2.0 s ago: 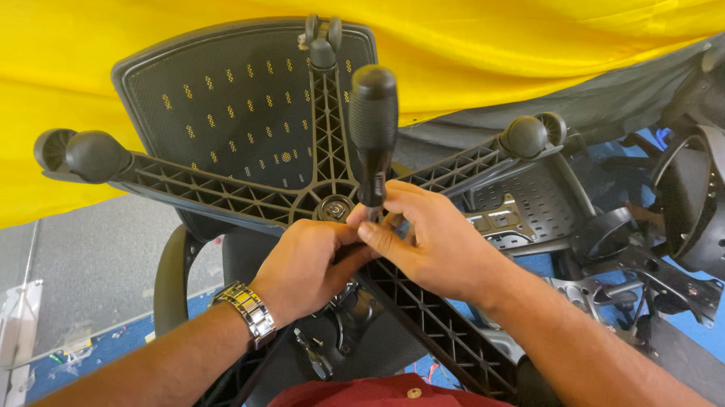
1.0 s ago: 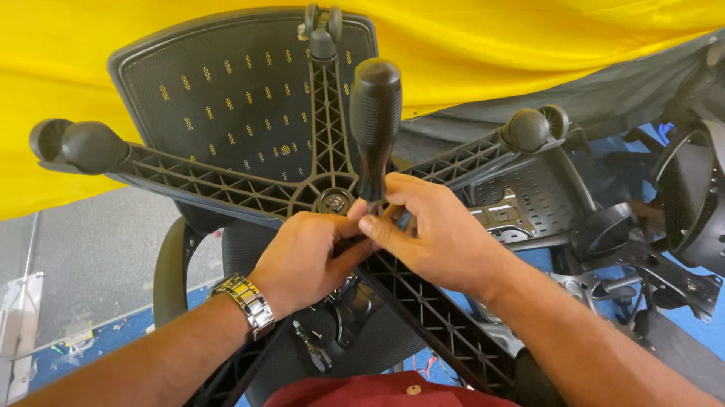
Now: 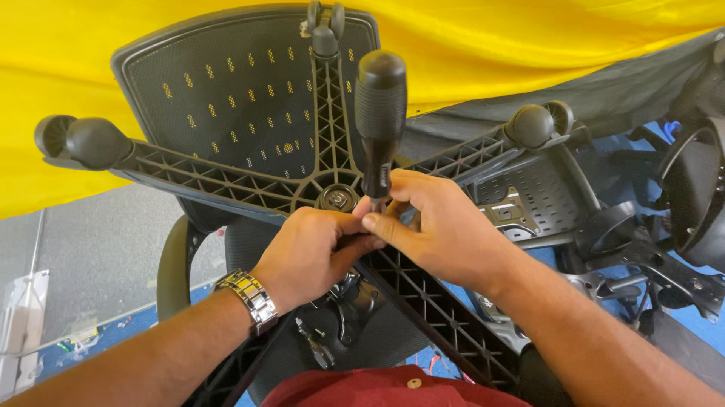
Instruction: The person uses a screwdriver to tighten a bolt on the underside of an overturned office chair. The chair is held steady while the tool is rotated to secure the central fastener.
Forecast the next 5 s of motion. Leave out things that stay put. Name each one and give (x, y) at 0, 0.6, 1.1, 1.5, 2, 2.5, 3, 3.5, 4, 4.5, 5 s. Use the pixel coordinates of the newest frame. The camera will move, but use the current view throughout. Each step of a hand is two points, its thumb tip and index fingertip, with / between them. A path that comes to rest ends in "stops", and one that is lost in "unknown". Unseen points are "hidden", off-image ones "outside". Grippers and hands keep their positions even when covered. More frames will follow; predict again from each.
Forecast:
black-handled screwdriver: (379, 125) (382, 122) (386, 120) (392, 129) (392, 125) (397, 132) (402, 129) (398, 124) (396, 131) (403, 135) (392, 128)
left hand: (377, 244)/(381, 234) (372, 244)/(375, 234) (375, 246)/(378, 235) (379, 245)/(380, 234) (377, 245)/(374, 231) (380, 245)/(379, 227) (382, 247)/(374, 230) (380, 249)/(374, 232) (380, 251)/(373, 237) (382, 254)/(368, 243) (382, 250)/(379, 237)

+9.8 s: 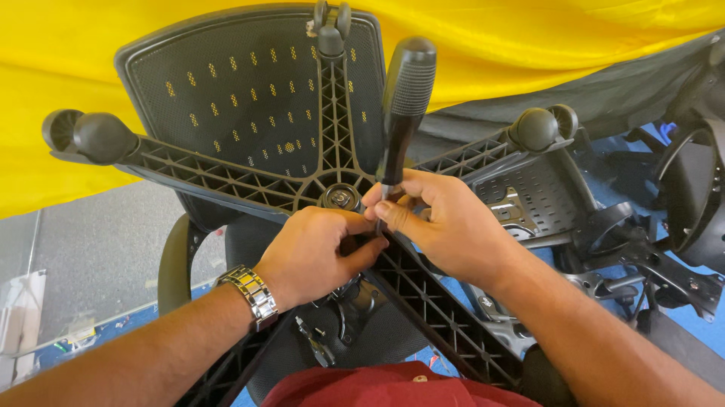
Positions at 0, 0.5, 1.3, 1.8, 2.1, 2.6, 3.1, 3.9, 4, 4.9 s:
black-handled screwdriver: (402, 119) (383, 119) (408, 125) (412, 127) (413, 123) (392, 120) (375, 121) (377, 126) (375, 132) (405, 128)

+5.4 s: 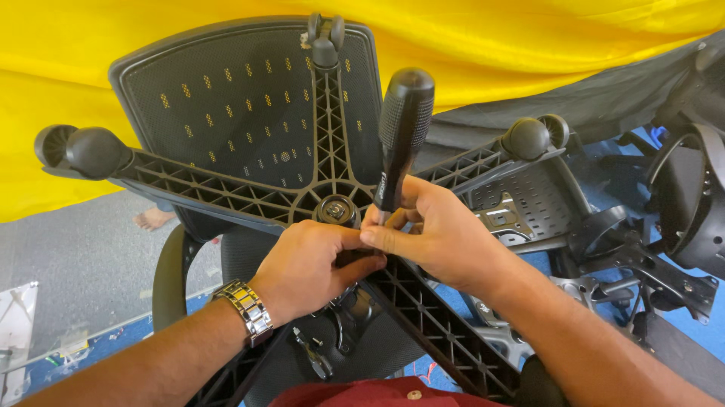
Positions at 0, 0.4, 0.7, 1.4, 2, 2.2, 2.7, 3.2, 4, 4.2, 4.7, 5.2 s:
black-handled screwdriver: (401, 145) (392, 139) (388, 127) (394, 134) (404, 137) (401, 135) (402, 141) (403, 142) (374, 131) (386, 138) (382, 134) (378, 137)
right hand: (366, 236)/(366, 217) (369, 230)/(380, 220) (379, 219)/(366, 208) (371, 228)/(378, 219) (371, 232)/(378, 224) (373, 223)/(364, 220) (371, 235)/(377, 221) (369, 236)/(379, 221) (368, 224)/(357, 218) stops

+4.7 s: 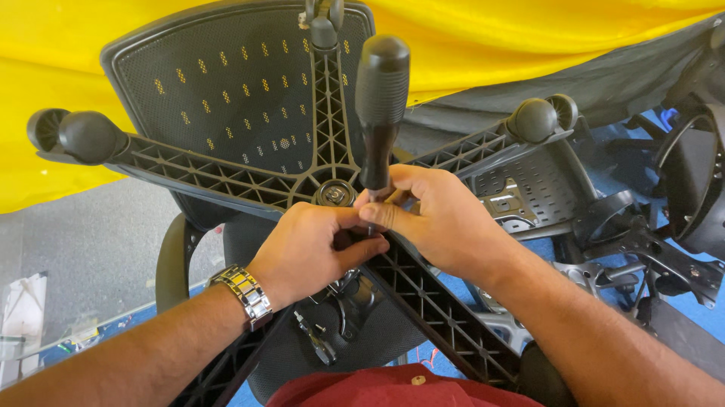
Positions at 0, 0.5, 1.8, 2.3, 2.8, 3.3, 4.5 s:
black-handled screwdriver: (379, 118) (376, 121) (406, 124) (402, 120) (392, 120) (384, 114) (394, 128)
right hand: (363, 213)/(363, 207) (367, 216)/(371, 209) (366, 219)/(368, 197) (363, 222)/(378, 208) (367, 216)/(378, 202) (367, 215)/(374, 209) (365, 225)/(373, 203)

